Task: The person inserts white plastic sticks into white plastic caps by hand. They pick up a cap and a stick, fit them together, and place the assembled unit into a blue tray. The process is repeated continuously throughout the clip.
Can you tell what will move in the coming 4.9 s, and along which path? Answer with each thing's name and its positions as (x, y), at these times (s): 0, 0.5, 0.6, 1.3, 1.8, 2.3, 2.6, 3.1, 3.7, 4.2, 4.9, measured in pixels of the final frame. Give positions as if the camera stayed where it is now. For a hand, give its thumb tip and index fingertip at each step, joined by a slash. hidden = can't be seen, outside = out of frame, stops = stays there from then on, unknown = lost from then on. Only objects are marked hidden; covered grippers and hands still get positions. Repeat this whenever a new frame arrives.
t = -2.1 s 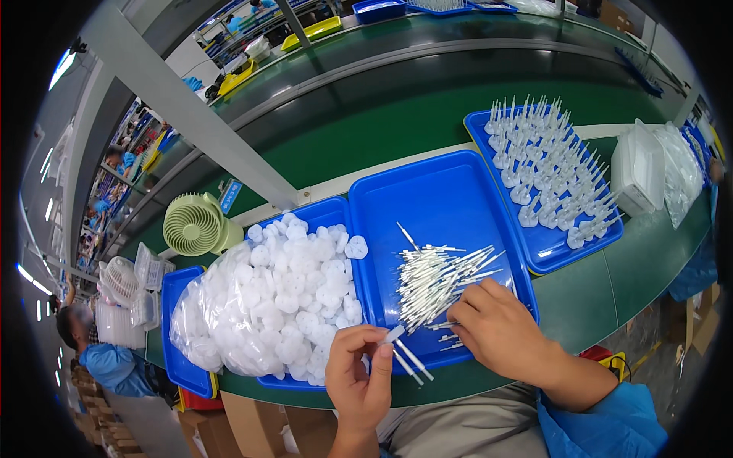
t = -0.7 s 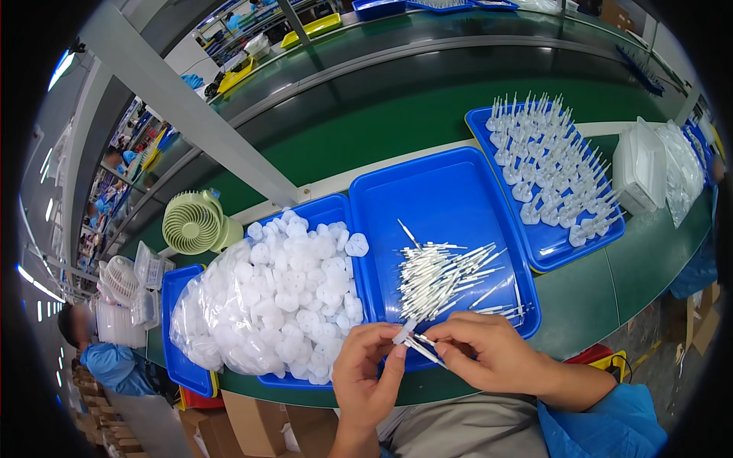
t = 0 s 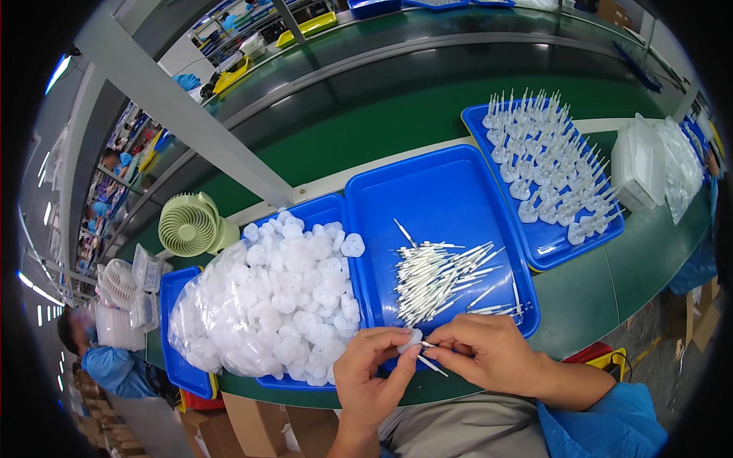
white plastic cap with sticks: (412, 339) (415, 340) (417, 340) (411, 342) (412, 346) (414, 346) (416, 346) (423, 342) (424, 352) (459, 315) (557, 235)
left hand: (415, 351)/(403, 335) (415, 348)/(407, 339) (415, 347)/(409, 339) (411, 355)/(401, 341) (417, 357)/(407, 339) (415, 362)/(405, 347) (417, 361)/(418, 345) (422, 355)/(423, 340) (427, 365)/(414, 348) (416, 350)/(396, 324) (349, 352)/(343, 339)
right hand: (430, 354)/(432, 343) (433, 352)/(439, 346) (435, 350)/(440, 344) (428, 358)/(427, 346) (431, 362)/(426, 346) (433, 364)/(426, 347) (435, 363)/(431, 349) (436, 359)/(437, 351) (436, 364)/(434, 347) (474, 325)/(473, 293) (475, 330)/(474, 317)

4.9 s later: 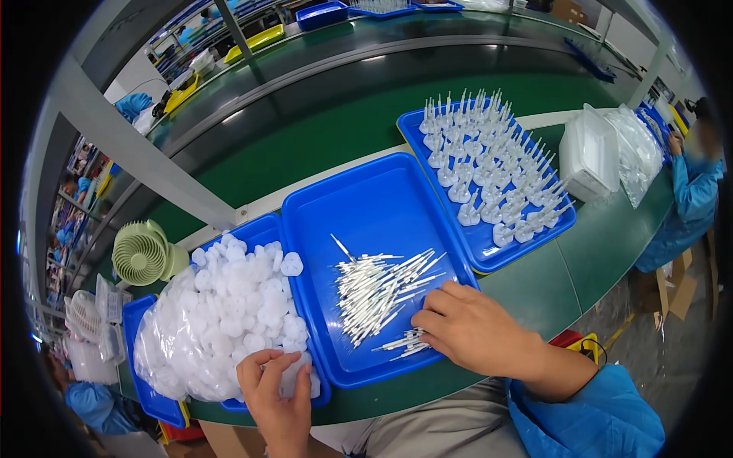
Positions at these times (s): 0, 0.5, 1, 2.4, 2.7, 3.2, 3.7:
white plastic cap: (291, 369) (338, 340) (355, 352) (367, 358) (364, 360) (367, 361) (370, 357)
left hand: (302, 371)/(294, 358) (339, 361)/(328, 343) (349, 360)/(344, 345) (367, 371)/(357, 358) (370, 373)/(353, 359) (370, 375)/(358, 355) (368, 370)/(363, 353)
right hand: (426, 339)/(422, 326) (390, 360)/(377, 348) (381, 364)/(383, 354) (379, 370)/(385, 361) (381, 376)/(383, 361) (385, 377)/(383, 363) (385, 370)/(384, 363)

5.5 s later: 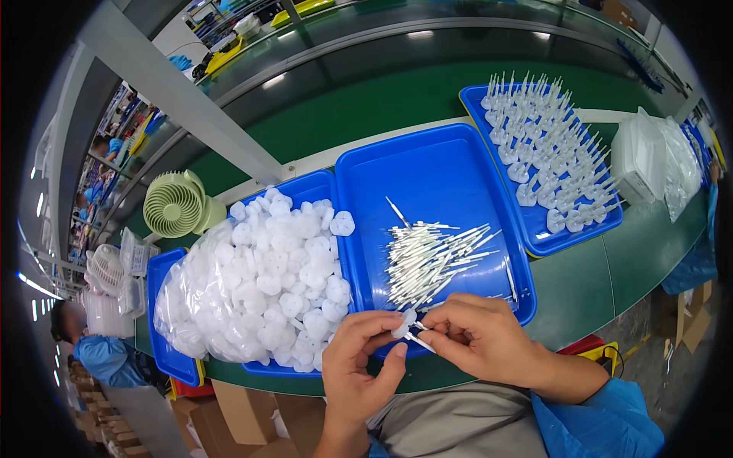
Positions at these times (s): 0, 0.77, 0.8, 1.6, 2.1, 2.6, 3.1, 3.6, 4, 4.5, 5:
white plastic cap: (404, 324) (408, 327) (408, 327) (410, 333) (394, 324) (394, 318) (396, 327) (403, 332) (405, 324) (407, 323) (380, 317)
white plastic stick: (421, 342) (426, 356) (428, 357) (417, 357) (409, 357) (401, 358) (392, 361) (393, 357) (418, 363) (424, 360) (382, 350)
white plastic stick: (421, 326) (423, 330) (423, 330) (421, 340) (419, 346) (405, 352) (395, 356) (396, 350) (427, 350) (408, 351) (389, 352)
white plastic stick: hidden hidden hidden hidden (441, 322) (427, 313) (435, 312) (450, 332) (442, 338) (432, 346) (431, 323)
left hand: (404, 341)/(396, 320) (406, 337)/(402, 324) (406, 338)/(402, 324) (411, 347)/(410, 327) (386, 336)/(382, 323) (382, 328)/(371, 305) (382, 330)/(373, 303) (389, 332)/(377, 302) (400, 334)/(377, 301) (398, 332)/(375, 309) (372, 328)/(359, 300)
right hand: (427, 338)/(430, 328) (430, 338)/(432, 331) (429, 340)/(431, 332) (428, 350)/(424, 335) (458, 325)/(455, 306) (445, 331)/(438, 312) (444, 323)/(442, 310) (438, 342)/(435, 328) (427, 344)/(415, 327) (428, 341)/(419, 327) (433, 334)/(432, 324)

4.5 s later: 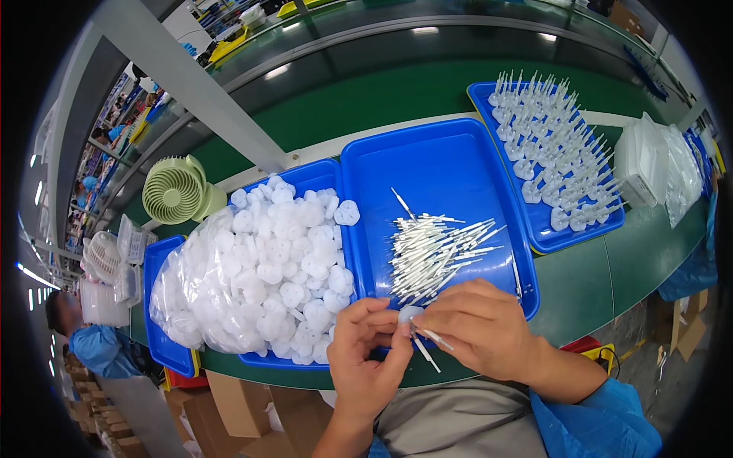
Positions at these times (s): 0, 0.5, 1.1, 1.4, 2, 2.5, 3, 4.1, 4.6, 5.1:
white plastic cap: (410, 316) (384, 309) (400, 314) (397, 315) (397, 320) (407, 326) (417, 327) (408, 327) (479, 285) (539, 210)
white plastic stick: (426, 354) (385, 342) (414, 345) (412, 344) (403, 355) (428, 354) (436, 357) hidden hidden hidden
white plastic stick: (411, 345) (391, 345) (420, 346) (417, 345) (413, 349) hidden hidden hidden hidden hidden
white plastic stick: (436, 339) (435, 316) (427, 324) (426, 323) (420, 328) (423, 330) (429, 328) hidden hidden hidden
left hand: (400, 325)/(378, 300) (375, 320)/(362, 291) (389, 328)/(382, 306) (391, 332)/(386, 312) (391, 337)/(385, 315) (410, 338)/(398, 320) (412, 334)/(406, 323) (406, 342)/(397, 326) (388, 339)/(372, 320) (347, 330)/(342, 322)
right hand: (432, 334)/(424, 319) (437, 327)/(436, 317) (438, 336)/(435, 327) (439, 334)/(436, 326) (426, 342)/(421, 325) (426, 339)/(429, 329) (433, 334)/(437, 329) (423, 349)/(423, 333) (483, 301)/(489, 265) (579, 227)/(585, 201)

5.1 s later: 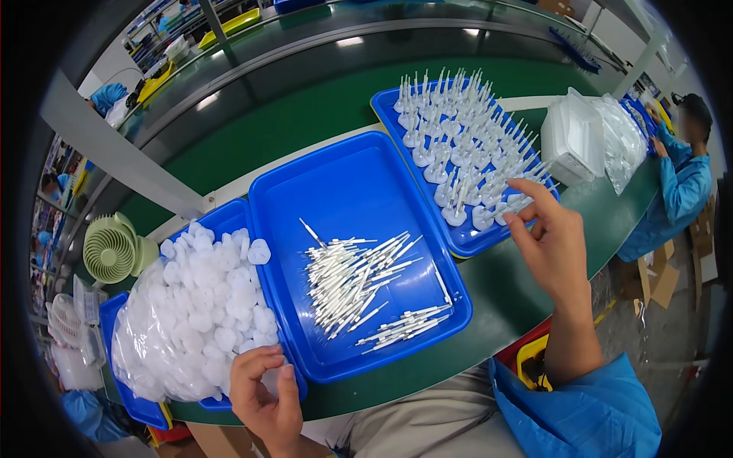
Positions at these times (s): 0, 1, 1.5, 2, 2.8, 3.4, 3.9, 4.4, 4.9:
white plastic cap with sticks: (482, 218) (396, 356) (388, 354) (388, 356) (386, 356) (386, 357) (393, 360) (385, 362) (385, 364)
left hand: (284, 366)/(276, 359) (382, 371)/(367, 354) (375, 365)/(361, 350) (376, 366)/(362, 352) (376, 369)/(359, 356) (377, 368)/(359, 355) (382, 370)/(364, 356) stops
right hand: (506, 221)/(508, 193) (423, 326)/(412, 295) (404, 365)/(398, 355) (407, 364)/(394, 354) (397, 362)/(386, 341) (413, 340)/(399, 327) (407, 354)/(391, 359) (402, 361)/(385, 356) (402, 362)/(386, 354)

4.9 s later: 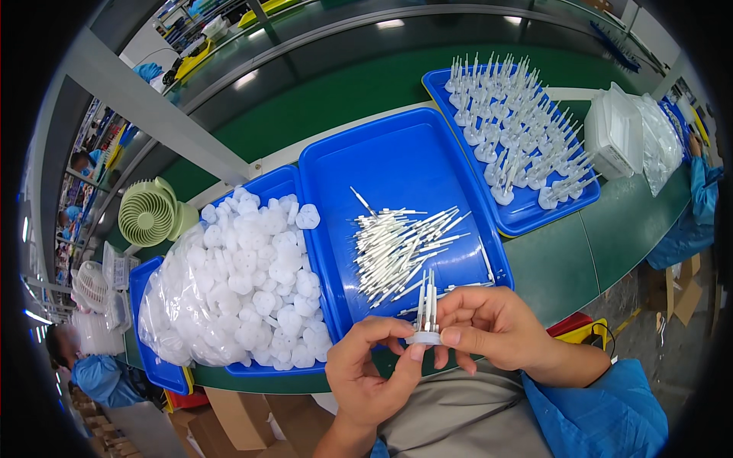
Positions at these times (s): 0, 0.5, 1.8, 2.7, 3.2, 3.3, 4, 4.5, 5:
white plastic cap with sticks: (425, 335) (421, 339) (522, 207) (531, 197) stops
white plastic cap: hidden hidden hidden (301, 342) (351, 317) (358, 313) (372, 311) (365, 307) (375, 317)
white plastic stick: hidden hidden hidden hidden hidden (430, 299) (397, 309) (390, 303) (391, 321)
left hand: (419, 346)/(403, 326) (415, 348)/(402, 329) (302, 334)/(292, 319) (308, 338)/(304, 327) (342, 335)/(342, 317) (349, 332)/(349, 308) (364, 319)/(362, 304) (366, 318)/(353, 305) (376, 327)/(366, 313)
right hand: (444, 335)/(427, 326) (441, 333)/(422, 326) (534, 215)/(539, 200) (487, 258)/(503, 214) (448, 309)/(447, 294) (443, 306)/(443, 293) (403, 316)/(397, 304) (402, 311)/(397, 296) (397, 330)/(404, 321)

